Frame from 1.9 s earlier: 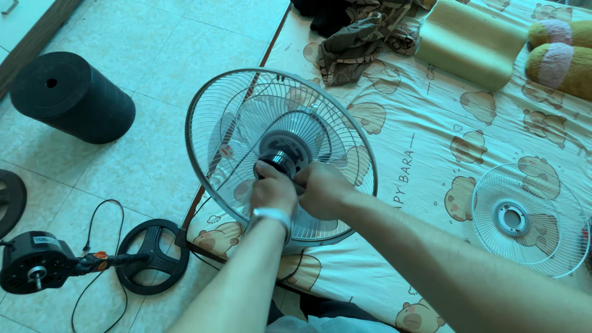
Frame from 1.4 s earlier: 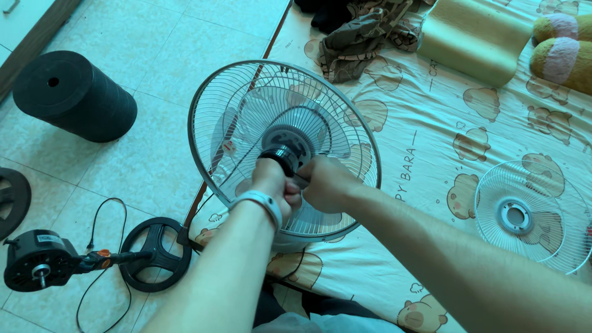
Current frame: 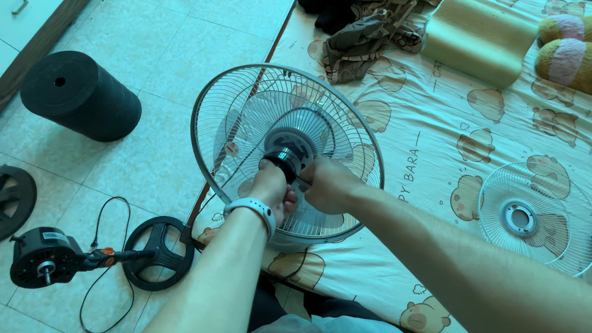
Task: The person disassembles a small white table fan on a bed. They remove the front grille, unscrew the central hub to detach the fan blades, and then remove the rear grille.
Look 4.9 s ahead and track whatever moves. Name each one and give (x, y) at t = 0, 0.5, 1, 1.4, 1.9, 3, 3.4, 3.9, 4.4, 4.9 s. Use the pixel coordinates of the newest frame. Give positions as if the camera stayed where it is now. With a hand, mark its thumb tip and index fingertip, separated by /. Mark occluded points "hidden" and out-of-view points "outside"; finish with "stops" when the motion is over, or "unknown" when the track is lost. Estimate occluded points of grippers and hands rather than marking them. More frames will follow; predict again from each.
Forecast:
black hub cap: (278, 167) (279, 166) (284, 165) (287, 162) (289, 160) (284, 160) (281, 161) stops
left hand: (265, 163)/(282, 180) (286, 168)/(265, 172) (278, 158)/(267, 166) (285, 156)/(275, 164) (284, 151)/(281, 160) (291, 167)/(275, 157) (279, 155)/(273, 166) (287, 161)/(269, 165) (284, 160)/(271, 163) (284, 164)/(269, 161)
right hand: (313, 194)/(302, 190) (314, 191)/(308, 186) (304, 177)/(302, 175) (308, 186)/(305, 177) (339, 133)/(324, 160) (323, 152)/(358, 117) (335, 108)/(326, 109) (342, 145)/(347, 135) (350, 164)/(352, 155) (345, 171)/(348, 163)

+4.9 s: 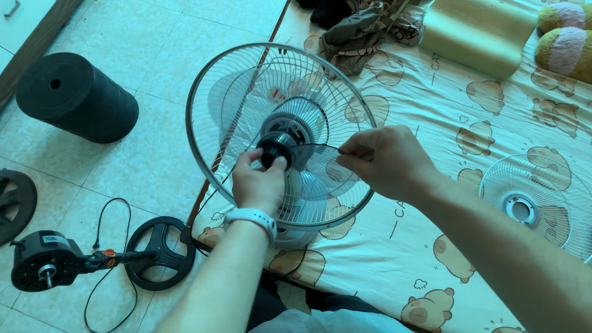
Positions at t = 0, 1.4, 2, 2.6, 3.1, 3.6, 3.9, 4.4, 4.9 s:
black hub cap: (273, 154) (273, 156) (273, 154) (271, 153) (270, 153) (270, 151) (272, 159) (263, 157) (288, 151)
translucent fan blades: (279, 146) (280, 147) (280, 146) (277, 145) (277, 146) (276, 145) (279, 150) (276, 151) (268, 150)
left hand: (279, 158)/(265, 155) (280, 160)/(259, 153) (282, 157)/(264, 149) (276, 146)/(263, 155) (278, 150)/(258, 151) (278, 155)/(262, 162) (276, 158)/(252, 158) (241, 151)/(256, 151) (254, 134)/(287, 140)
right hand: (340, 162)/(343, 154) (341, 168)/(341, 161) (341, 167)/(340, 161) (338, 169)/(338, 162) (338, 171)/(338, 164) (337, 170)/(339, 163) (338, 175)/(338, 167) (330, 169)/(335, 159) (296, 139)/(294, 127)

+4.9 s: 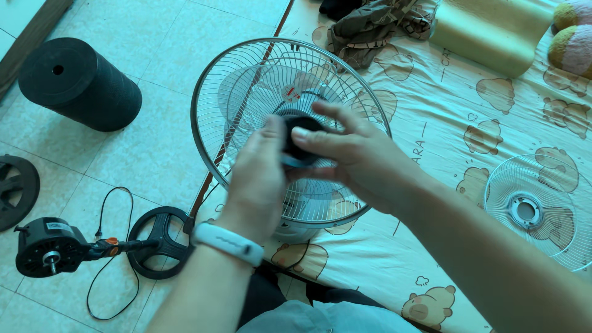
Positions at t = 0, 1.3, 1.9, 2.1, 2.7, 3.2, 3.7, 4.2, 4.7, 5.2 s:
black hub cap: (301, 141) (357, 78) (339, 85) (340, 85) (344, 80) (367, 82) (498, 219) outside outside outside
translucent fan blades: (280, 139) (287, 140) (288, 148) (287, 149) (286, 155) (279, 190) (352, 281) outside outside (582, 221)
white table fan with rear grille: (292, 132) (297, 125) (295, 130) (295, 130) (299, 130) (313, 129) (403, 266) stops
left hand: (267, 121)/(299, 129) (303, 167)/(290, 118) (300, 164)/(279, 124) (301, 165)/(278, 126) (302, 166)/(273, 128) (300, 213)/(263, 171) (349, 328)/(350, 259) outside outside outside
right hand: (311, 127)/(308, 115) (356, 52)/(347, 55) (342, 58)/(336, 68) (341, 57)/(333, 66) (345, 59)/(337, 67) (374, 61)/(368, 59) (530, 221)/(513, 218) outside outside outside

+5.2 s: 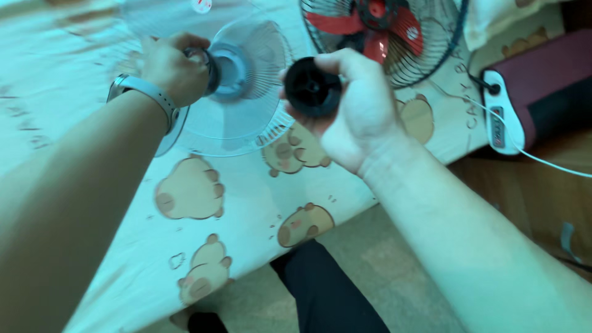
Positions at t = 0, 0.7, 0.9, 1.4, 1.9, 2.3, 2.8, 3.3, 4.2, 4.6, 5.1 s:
black hub cap: (313, 87) (198, 106) stops
translucent fan blades: (199, 72) (199, 54) stops
left hand: (197, 52)/(199, 44) (204, 118)/(214, 121) (205, 133)/(209, 131) (96, 217)/(114, 184) unknown
right hand: (325, 55)/(292, 66) (282, 92)/(278, 98) (265, 124)/(260, 132) (126, 215)/(115, 221) outside outside unknown

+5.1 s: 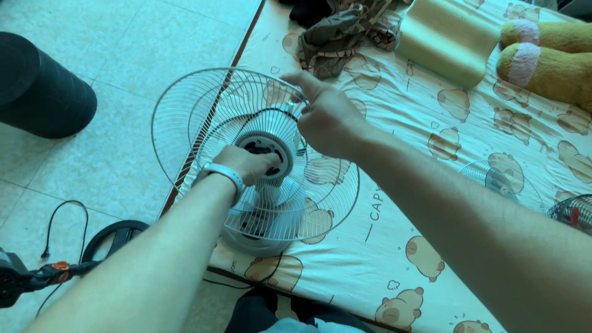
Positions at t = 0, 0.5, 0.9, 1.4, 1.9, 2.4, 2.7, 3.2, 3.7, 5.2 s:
white table fan with rear grille: (264, 157) (264, 159) (262, 165) (260, 164) (261, 163) (259, 164) (256, 168) (259, 169) (260, 168) (260, 161)
left hand: (280, 162)/(245, 164) (279, 165)/(246, 163) (277, 166)/(253, 178) (276, 167)/(254, 179) (274, 165)/(249, 175) (272, 169)/(243, 175) (269, 166)/(234, 166) (267, 166)/(240, 168) (270, 168)/(240, 175) (268, 163)/(239, 159)
right hand: (310, 120)/(282, 79) (313, 121)/(287, 84) (309, 129)/(277, 90) (306, 129)/(278, 91) (304, 127)/(272, 91) (304, 134)/(278, 98) (294, 140)/(272, 94) (275, 109)/(266, 93) (274, 106)/(268, 90) (282, 100)/(276, 89)

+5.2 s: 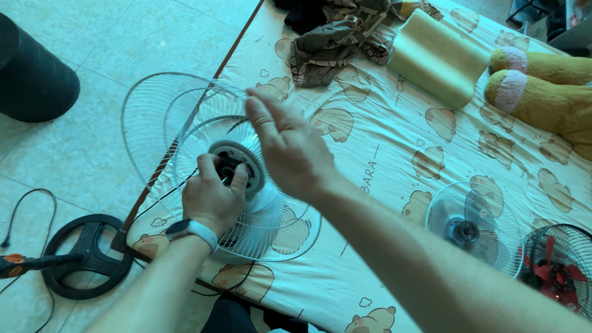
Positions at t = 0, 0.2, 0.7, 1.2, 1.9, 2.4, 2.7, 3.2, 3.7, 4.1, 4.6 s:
white table fan with rear grille: (234, 166) (237, 170) (240, 174) (240, 175) (239, 172) (235, 169) (239, 174) (232, 176) (239, 184) (236, 188) (231, 199)
left hand: (244, 169)/(215, 162) (238, 163)/(233, 181) (239, 164)/(238, 177) (242, 168)/(238, 191) (254, 186)/(222, 179) (244, 177)/(214, 176) (248, 175)/(217, 168) (242, 173)/(215, 166) (248, 182)/(224, 174) (247, 185)/(220, 178) (248, 193)/(221, 195)
right hand: (252, 106)/(251, 94) (251, 107)/(249, 91) (253, 112)/(250, 95) (253, 103)/(248, 93) (250, 113)/(252, 97) (254, 115)/(250, 96) (253, 112)/(249, 98) (234, 116)/(241, 98) (251, 116)/(249, 104) (251, 123)/(250, 110) (257, 125)/(247, 126)

